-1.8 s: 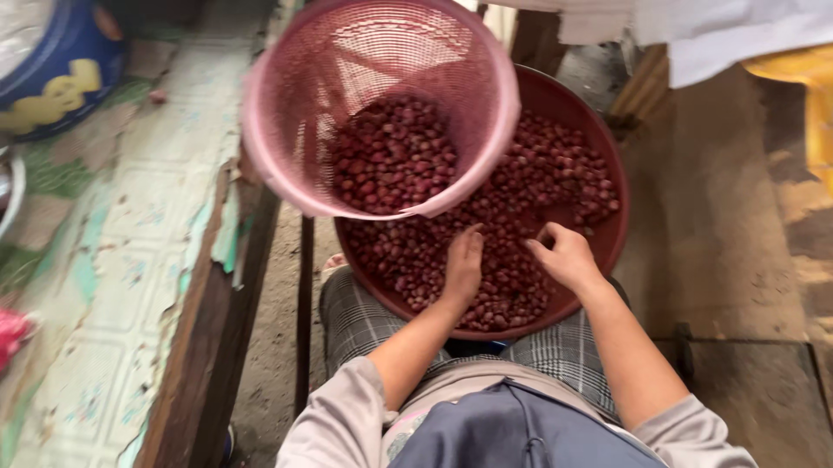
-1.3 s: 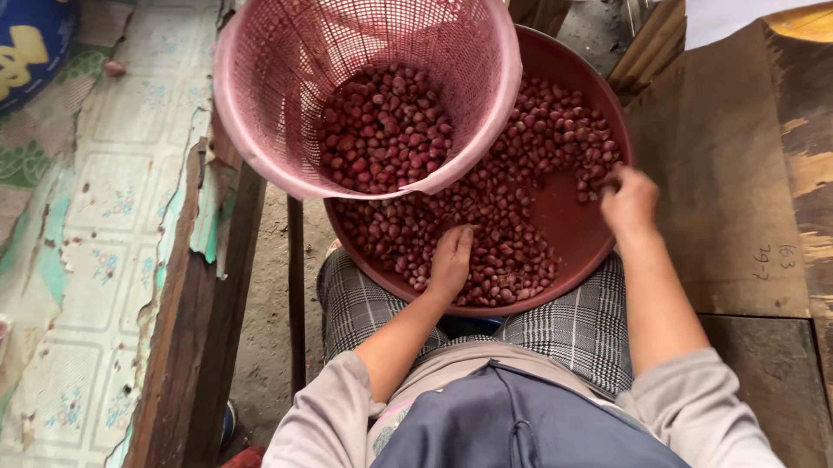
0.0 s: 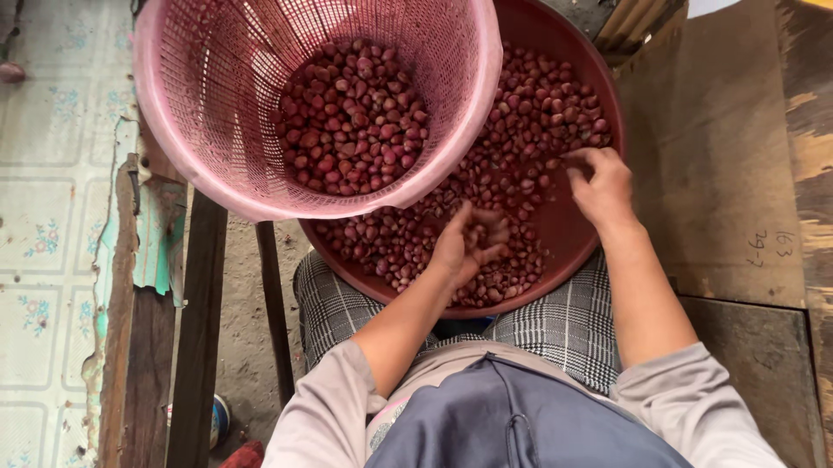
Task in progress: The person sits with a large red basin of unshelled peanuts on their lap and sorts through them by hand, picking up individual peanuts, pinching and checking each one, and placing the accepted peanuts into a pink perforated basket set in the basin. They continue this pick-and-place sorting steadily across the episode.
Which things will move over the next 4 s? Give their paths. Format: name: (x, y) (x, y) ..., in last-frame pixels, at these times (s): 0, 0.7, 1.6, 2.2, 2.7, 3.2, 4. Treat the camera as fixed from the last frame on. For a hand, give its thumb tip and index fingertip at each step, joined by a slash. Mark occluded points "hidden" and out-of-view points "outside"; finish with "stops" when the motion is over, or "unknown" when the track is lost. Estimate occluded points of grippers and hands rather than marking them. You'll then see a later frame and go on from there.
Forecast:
handful of small red peanuts: (478, 235) hidden hidden hidden (471, 238) (483, 251) (444, 241)
left hand: (466, 205)/(489, 215) (511, 211)/(519, 206) (495, 210)/(493, 198) (510, 176)/(521, 180) (473, 205)/(478, 217) (488, 228)/(494, 231) (437, 206)/(444, 220)
right hand: (569, 170)/(570, 153) (574, 157)/(577, 155) (543, 167)/(550, 157) (537, 171)/(544, 165) (526, 209)/(532, 190) (514, 215)/(514, 215) (535, 217)/(538, 203)

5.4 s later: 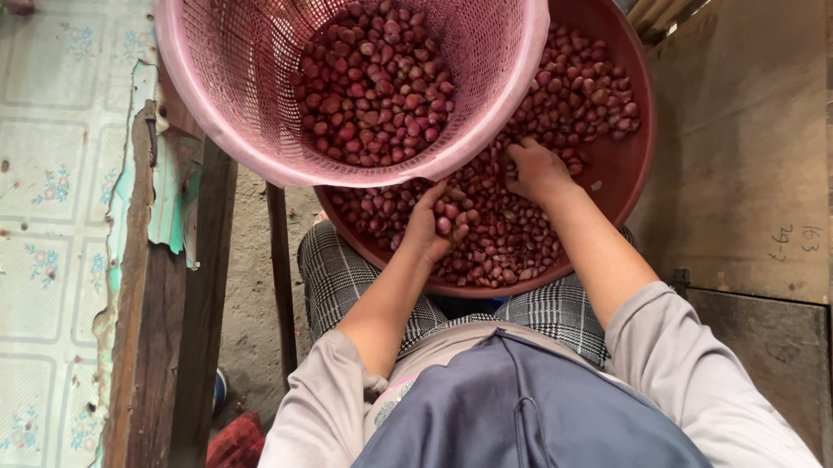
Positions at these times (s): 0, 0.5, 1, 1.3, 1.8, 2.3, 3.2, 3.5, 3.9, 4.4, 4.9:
handful of small red peanuts: (450, 216) (449, 213) (450, 219) (447, 217) (451, 226) hidden hidden (463, 226) (467, 228) (465, 228) (469, 221)
left hand: (442, 183)/(458, 198) (437, 183)/(453, 197) (443, 185)/(449, 201) (441, 185)/(448, 201) (453, 197)/(460, 197) (481, 223)/(478, 193) (480, 212)/(482, 208) (468, 198)/(476, 195) (471, 197)/(479, 198) (468, 197)/(476, 199) (466, 190)/(474, 200)
right hand: (512, 183)/(514, 156) (517, 177)/(515, 158) (549, 229)/(547, 211) (568, 199)/(563, 190) (504, 169)/(516, 161) (565, 166)/(585, 151) (566, 141)/(571, 138) (545, 150)/(548, 139) (546, 173)/(559, 162) (531, 147)/(548, 134) (547, 174)/(540, 160)

